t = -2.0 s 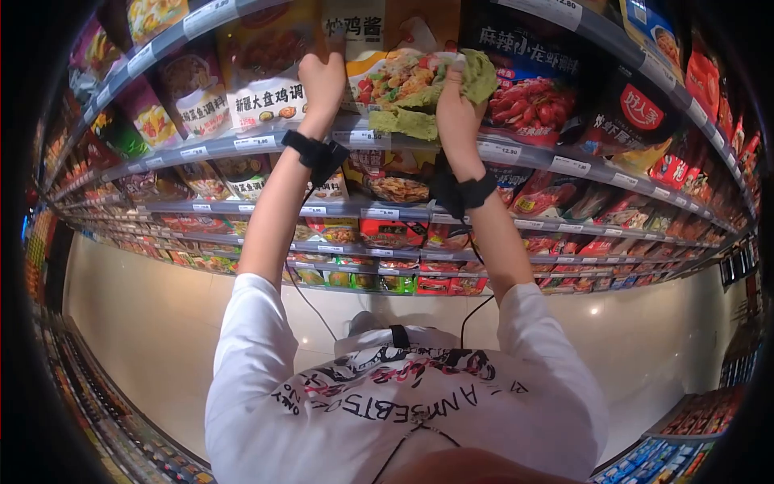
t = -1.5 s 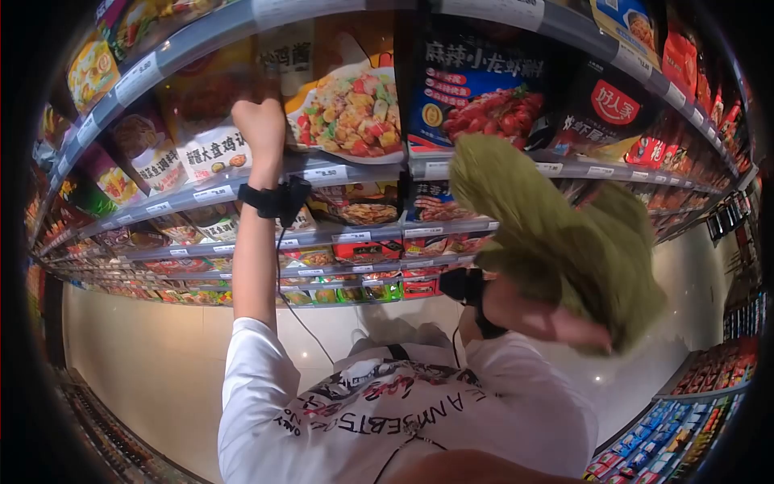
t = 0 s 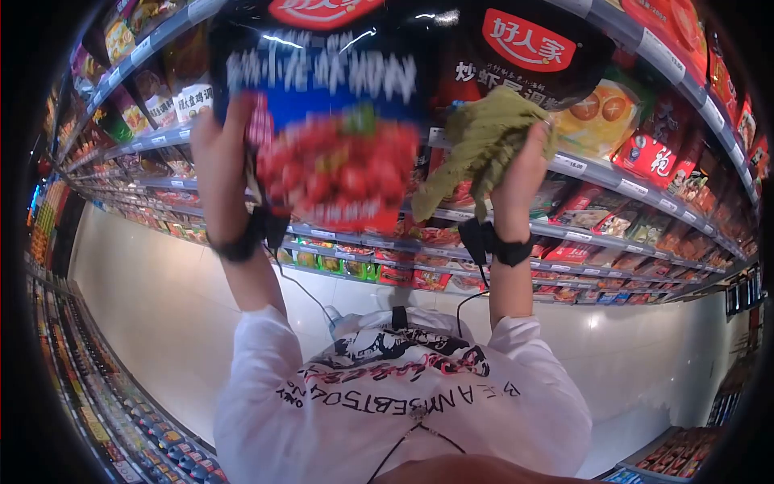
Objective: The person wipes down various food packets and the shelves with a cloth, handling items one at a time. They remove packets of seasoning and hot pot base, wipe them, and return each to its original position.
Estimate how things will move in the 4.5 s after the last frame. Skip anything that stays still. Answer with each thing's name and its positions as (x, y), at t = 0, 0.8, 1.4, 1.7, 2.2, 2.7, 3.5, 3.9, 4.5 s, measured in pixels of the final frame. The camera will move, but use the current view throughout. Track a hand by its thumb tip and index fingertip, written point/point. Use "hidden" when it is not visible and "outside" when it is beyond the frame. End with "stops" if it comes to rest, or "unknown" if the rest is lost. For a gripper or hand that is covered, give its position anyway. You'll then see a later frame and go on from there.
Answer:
green cleaning cloth: (484, 143) (455, 194) (409, 315) (412, 260) (443, 283) (567, 223) (627, 289) (593, 272) (518, 237)
black and blue crayfish seasoning packet: (329, 103) (282, 189) (326, 199) (335, 80) (378, 50) (350, 64) stops
black shrimp tail seasoning packet: (520, 60) (520, 60) (520, 60) (520, 60) (520, 60) (520, 60) (560, 161) (502, 207) (451, 192)
left hand: (248, 93)/(257, 111) (286, 288)/(267, 254) (266, 227)/(286, 221) (268, 74)/(287, 73) (322, 25)/(326, 29) (420, 56)/(413, 30) (487, 121)/(469, 132) (433, 211)/(423, 207) (391, 219)/(394, 228)
right hand: (543, 127)/(521, 115) (397, 259)/(419, 194) (407, 255)/(365, 263) (455, 220)/(403, 217) (503, 248)/(450, 235) (632, 251)/(608, 191) (633, 323)/(641, 256) (528, 304)/(562, 254) (493, 231)/(508, 212)

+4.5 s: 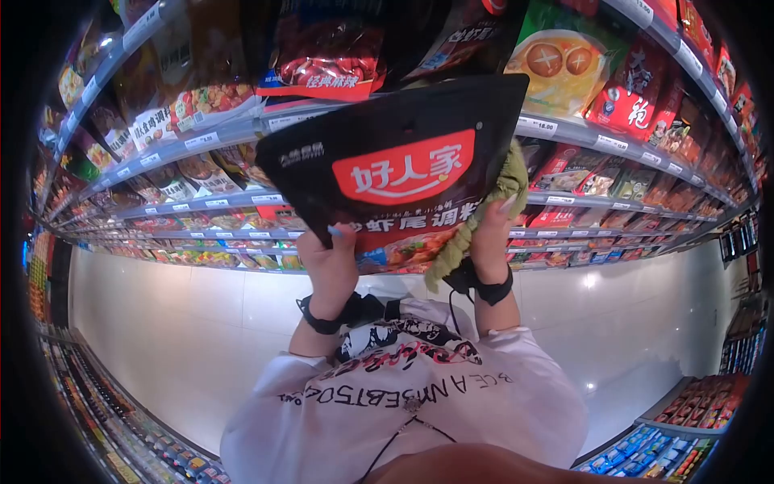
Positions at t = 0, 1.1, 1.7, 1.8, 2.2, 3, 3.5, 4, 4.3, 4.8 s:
green cleaning cloth: (490, 212) (438, 80) (462, 141) (436, 116) (445, 107) (435, 108) (437, 106) (308, 116) (334, 181) (568, 254)
black shrimp tail seasoning packet: (402, 175) (384, 18) (418, 41) (410, 38) (422, 26) (426, 29) (414, 39) (436, 57) stops
left hand: (343, 215)/(350, 224) (353, 15)/(349, 17) (371, 19)/(348, 20) (336, 12)/(304, 18) outside outside (357, 24)/outside (298, 91)/(293, 90) (302, 82)/(295, 64) (410, 122)/(413, 81)
right hand: (461, 209)/(476, 187) outside (461, 81)/(467, 52) (428, 61)/(452, 61) (422, 77)/(445, 64) (426, 71)/(443, 62) (434, 53)/(446, 55) (305, 69)/(312, 68) (362, 165)/(372, 165) (578, 227)/(576, 225)

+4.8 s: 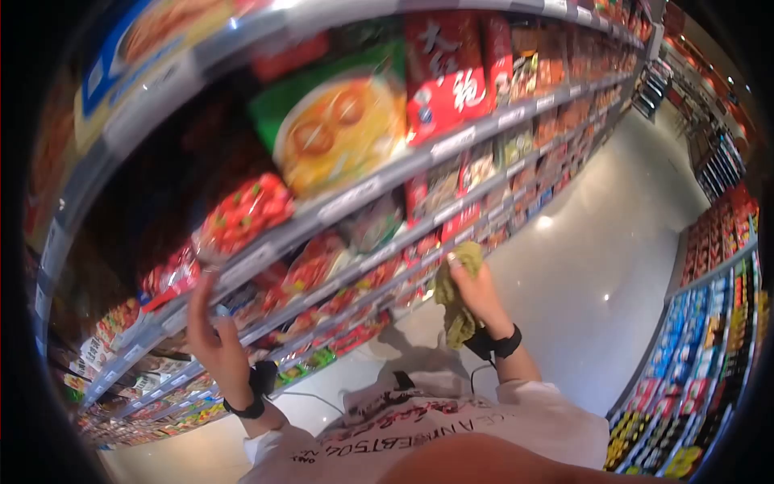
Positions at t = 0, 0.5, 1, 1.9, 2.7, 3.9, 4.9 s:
green cleaning cloth: (457, 294) (475, 207) (593, 129) (558, 92) (499, 157) (585, 62) (568, 99)
left hand: (228, 308)/(208, 270) (355, 73)/(349, 57) (455, 113)/(430, 85) (531, 132)/(517, 115) (483, 213)/(471, 209) (630, 121)/(641, 111) (559, 174)/(558, 163)
right hand: (452, 263)/(452, 259) (458, 210)/(453, 208) (619, 131)/(606, 122) (532, 65)/(528, 53) (496, 166)/(484, 163) (562, 64)/(560, 48) (566, 95)/(570, 83)

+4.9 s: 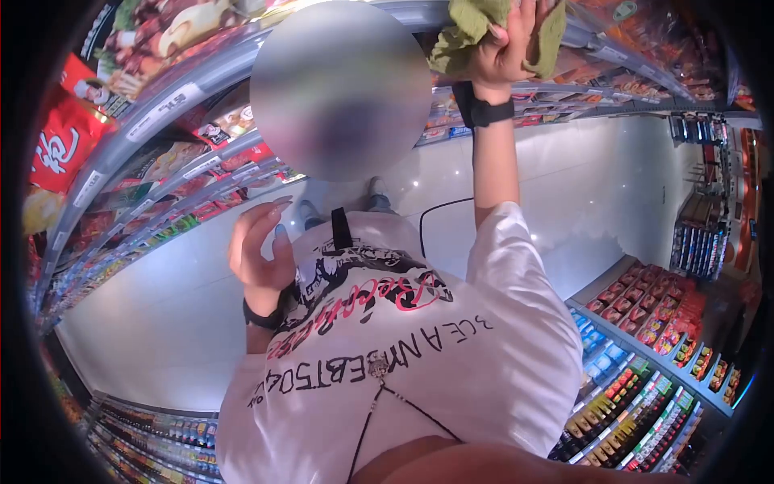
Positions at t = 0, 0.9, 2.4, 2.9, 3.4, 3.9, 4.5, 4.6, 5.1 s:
green cleaning cloth: (490, 34) (459, 81) (259, 241) (252, 254) (247, 265) (247, 245) (255, 225) (245, 198) (249, 121)
left hand: (278, 226)/(273, 210) (244, 158)/(232, 146) (253, 297)/(258, 304) (234, 307)/(236, 318) (213, 266)/(217, 253) (229, 248)/(232, 239) (215, 212)/(230, 210) (193, 204)/(210, 197) (195, 158)/(214, 145)
right hand: (492, 23)/(526, 0) (431, 92)/(439, 75) (249, 211)/(254, 211) (288, 273)/(307, 275) (238, 253)/(240, 245) (257, 204)/(249, 191) (281, 198)/(284, 197) (291, 176)/(293, 175) (223, 161)/(227, 129)

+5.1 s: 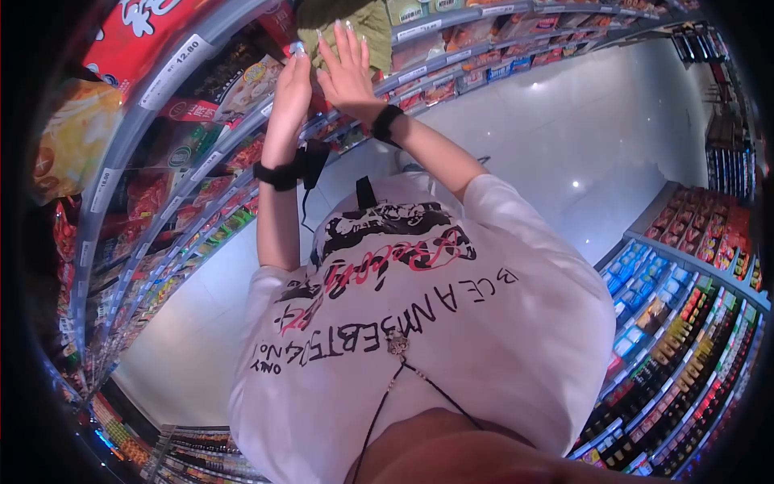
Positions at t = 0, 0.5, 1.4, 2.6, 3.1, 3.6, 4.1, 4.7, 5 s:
green cleaning cloth: (348, 30) (369, 43) (485, 174) (446, 103) (463, 90) (469, 101) (495, 97) (470, 110) (482, 91)
orange hot pot base packet: hidden hidden hidden (447, 60) (447, 60) (450, 60) (453, 92) (459, 100) (461, 107)
left hand: (299, 57)/(313, 52) (275, 231)/(272, 211) (394, 209)/(385, 227) (439, 68)/(423, 64) (439, 67)/(425, 61) (443, 60)/(436, 57) (438, 91)/(438, 88) (448, 105)/(451, 104) (447, 106)/(449, 104)
right hand: (320, 73)/(323, 41) (297, 33)/(317, 24) (482, 164)/(483, 167) (448, 90)/(446, 95) (468, 73)/(467, 82) (472, 84)/(469, 91) (510, 85)/(500, 82) (473, 127)/(463, 115) (477, 107)/(473, 94)

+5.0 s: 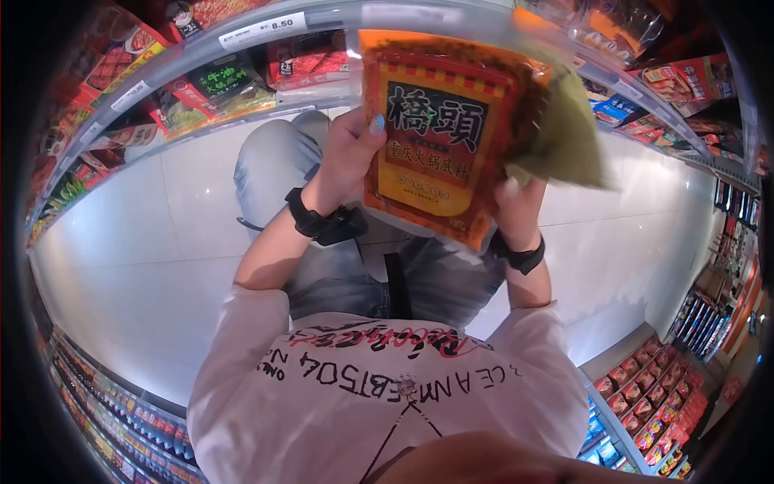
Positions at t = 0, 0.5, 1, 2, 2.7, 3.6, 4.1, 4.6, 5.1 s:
green cleaning cloth: (562, 127) (373, 141) (388, 126) (396, 245) (428, 181) (429, 180) outside (259, 4) (399, 90)
orange hot pot base packet: (438, 139) (386, 151) (375, 183) (391, 176) outside outside stops
left hand: (381, 113)/(401, 108) (378, 122)/(408, 116) (376, 123)/(408, 111) (385, 126)/(423, 119) unknown
right hand: (501, 187)/(515, 116) (370, 215)/(344, 162) (397, 191)/(360, 140) (417, 169)/(395, 169) (457, 131)/(429, 145) (459, 133)/(429, 142) outside outside (308, 60)/(313, 39)

